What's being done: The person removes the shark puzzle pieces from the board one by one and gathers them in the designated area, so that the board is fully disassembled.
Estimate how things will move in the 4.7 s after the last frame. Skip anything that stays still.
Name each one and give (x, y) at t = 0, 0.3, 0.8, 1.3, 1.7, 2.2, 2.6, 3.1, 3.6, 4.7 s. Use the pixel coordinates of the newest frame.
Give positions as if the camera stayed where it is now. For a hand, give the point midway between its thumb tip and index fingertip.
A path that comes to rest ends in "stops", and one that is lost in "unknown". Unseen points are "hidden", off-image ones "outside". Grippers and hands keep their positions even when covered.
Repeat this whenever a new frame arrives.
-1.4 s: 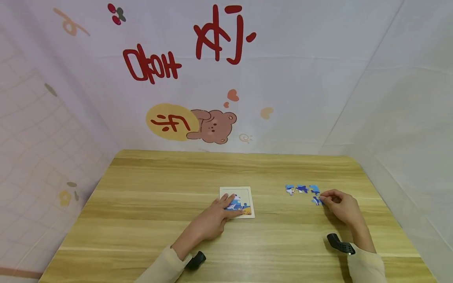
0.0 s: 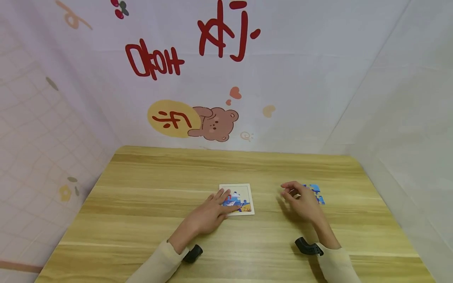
light blue and white puzzle piece: (236, 200) (236, 200) (236, 200) (236, 200) (236, 200) (237, 198) (236, 198) (237, 197) (244, 193) (279, 189)
right hand: (283, 192) (268, 192) (247, 194) (240, 198) (240, 200) (239, 199) (237, 200) (239, 199) (247, 195) (283, 191)

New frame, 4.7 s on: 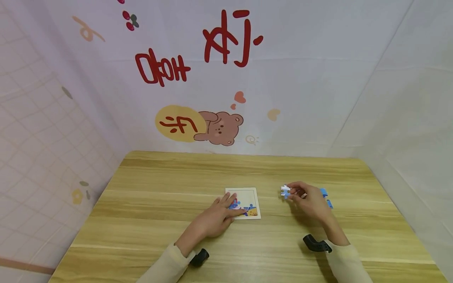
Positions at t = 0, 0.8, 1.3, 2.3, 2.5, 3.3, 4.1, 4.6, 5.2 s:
light blue and white puzzle piece: (285, 192) (310, 193) (313, 201) stops
right hand: (289, 193) (315, 194) (317, 203) (317, 206) (317, 205) (310, 200) (277, 198) (265, 196) (244, 199)

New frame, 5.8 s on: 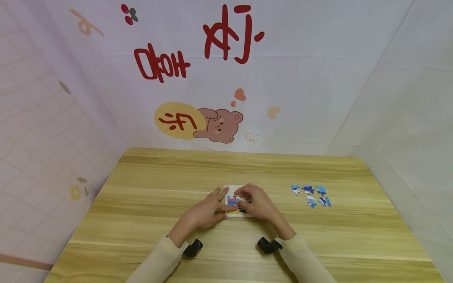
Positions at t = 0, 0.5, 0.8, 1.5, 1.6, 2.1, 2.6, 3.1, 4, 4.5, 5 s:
red and blue puzzle piece: (233, 200) (233, 201) (233, 201) (233, 199) (234, 199) (241, 197) (258, 195) (284, 194) (297, 200) stops
right hand: (236, 201) (236, 201) (236, 201) (236, 200) (236, 199) (246, 197) (263, 195) (289, 195) (303, 201) stops

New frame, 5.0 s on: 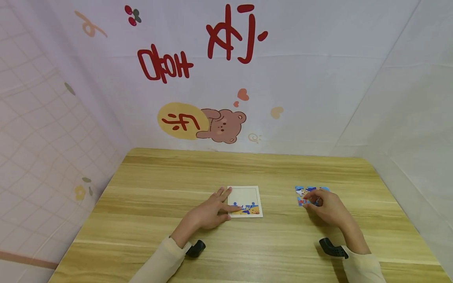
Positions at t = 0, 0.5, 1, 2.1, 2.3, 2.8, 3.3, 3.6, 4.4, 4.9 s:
right hand: (306, 204) (306, 203) (312, 190) (273, 195) (264, 196) (255, 203) (254, 210) stops

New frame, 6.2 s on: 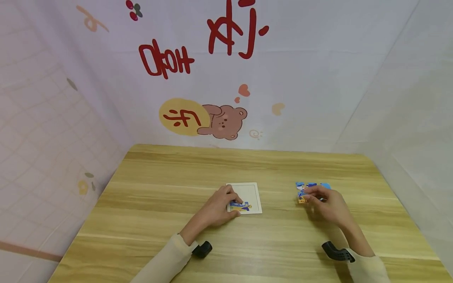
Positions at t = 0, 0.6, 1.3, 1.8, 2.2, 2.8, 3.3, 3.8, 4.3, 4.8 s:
yellow and blue corner puzzle piece: (302, 197) (329, 206) (333, 210) (335, 210) (335, 211) hidden hidden (335, 211) stops
right hand: (307, 197) (333, 206) (337, 210) (338, 211) (337, 208) (316, 199) (290, 198) (269, 202) (253, 204) (248, 207)

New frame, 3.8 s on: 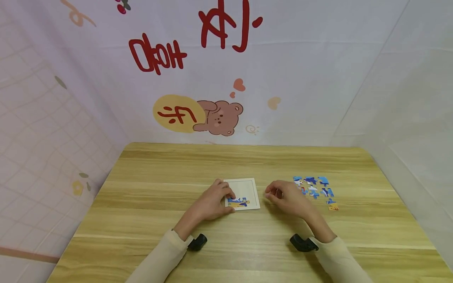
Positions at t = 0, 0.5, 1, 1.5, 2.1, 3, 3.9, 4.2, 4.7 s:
dark blue, white and yellow puzzle piece: (243, 203) (243, 203) (242, 203) (242, 202) (244, 202) (268, 199) (304, 195) (311, 195) (316, 204)
right hand: (266, 197) (251, 201) (246, 204) (245, 204) (247, 203) (273, 200) (308, 196) (317, 196) (323, 203)

